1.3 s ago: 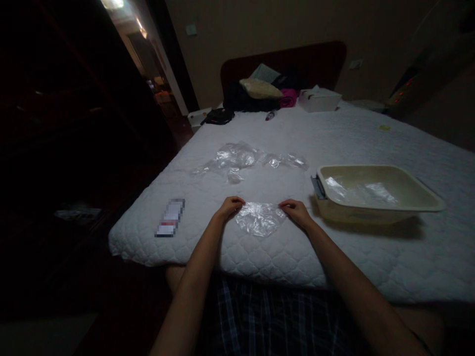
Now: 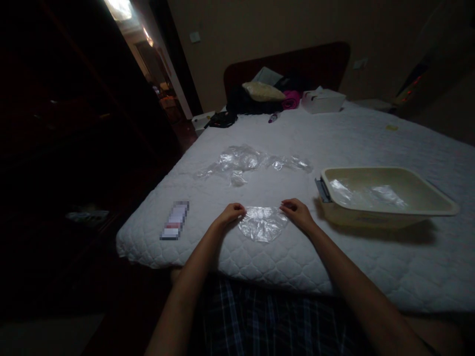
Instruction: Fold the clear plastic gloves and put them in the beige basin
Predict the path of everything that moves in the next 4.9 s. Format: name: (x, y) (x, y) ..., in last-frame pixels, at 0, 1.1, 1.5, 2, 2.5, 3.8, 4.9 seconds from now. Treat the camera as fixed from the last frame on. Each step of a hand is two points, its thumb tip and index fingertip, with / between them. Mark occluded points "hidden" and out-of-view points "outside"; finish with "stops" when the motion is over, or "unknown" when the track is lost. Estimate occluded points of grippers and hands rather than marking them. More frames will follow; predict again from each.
left hand: (247, 212)/(245, 212) (241, 225)/(240, 226) (239, 219)/(239, 224) (244, 222)/(243, 218) stops
right hand: (281, 207)/(283, 203) (283, 223)/(287, 227) (286, 214)/(287, 223) (282, 219)/(283, 221) (281, 219)/(280, 215) (284, 222)/(282, 220) (281, 217)/(280, 214)

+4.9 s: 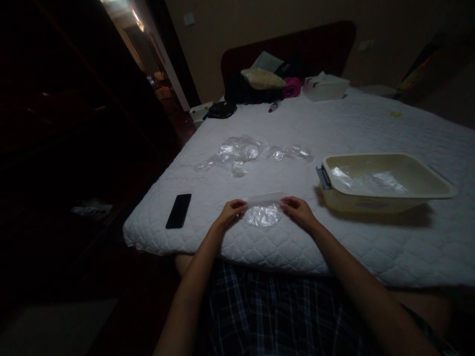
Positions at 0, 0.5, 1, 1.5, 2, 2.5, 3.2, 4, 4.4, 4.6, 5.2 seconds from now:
clear plastic glove: (263, 212) (262, 212) (263, 216) (264, 216) (262, 216) (264, 218) (266, 218) (265, 217) (267, 214) (273, 220) (273, 221)
left hand: (247, 207)/(246, 204) (245, 209)/(245, 206) (244, 214)/(247, 213) (244, 225)/(251, 220) (247, 224)/(249, 220) (259, 232)/(262, 216) (259, 236)/(261, 218) (257, 236)/(257, 218) (257, 238)/(256, 218) (252, 236)/(256, 225) (264, 224)/(268, 218)
right hand: (282, 205)/(281, 202) (283, 207)/(282, 205) (287, 211)/(281, 207) (290, 217)/(282, 216) (277, 215)/(271, 207) (268, 229)/(266, 213) (276, 234)/(272, 215) (279, 225)/(272, 218) (272, 224)/(268, 223) (280, 219)/(275, 219) (285, 220)/(277, 214)

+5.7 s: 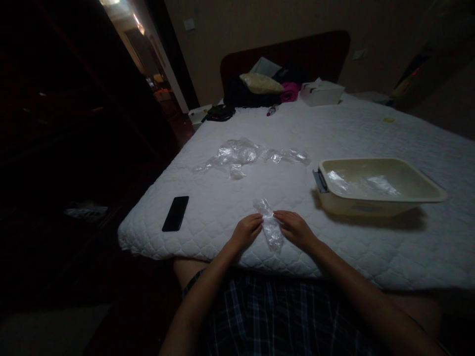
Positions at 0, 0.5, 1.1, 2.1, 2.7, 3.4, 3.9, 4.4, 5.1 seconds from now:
clear plastic glove: (270, 223) (269, 217) (264, 209) (264, 211) (263, 210) (263, 211) (279, 225) (271, 224) (269, 219)
left hand: (262, 227)/(265, 222) (264, 225)/(266, 222) (260, 216)/(262, 222) (260, 218)/(264, 211) (260, 219)/(263, 210) (259, 217)/(262, 210) (249, 204)/(260, 210) (270, 219)/(269, 219) (264, 214)/(264, 213)
right hand: (281, 226)/(273, 217) (278, 221)/(275, 219) (272, 212)/(274, 210) (273, 213)/(269, 211) (270, 223)/(266, 214) (271, 220)/(265, 216) (283, 211)/(280, 215) (276, 212)/(273, 211) (274, 215)/(275, 212)

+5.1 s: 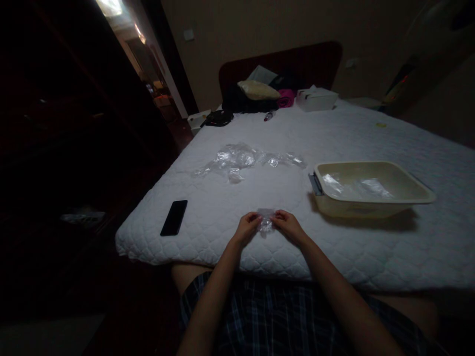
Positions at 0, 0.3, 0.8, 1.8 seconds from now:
clear plastic glove: (266, 222) (270, 220) (270, 220) (362, 172)
right hand: (271, 218)/(273, 215) (275, 215)/(278, 212) (274, 215)/(273, 215) (368, 170)/(369, 171)

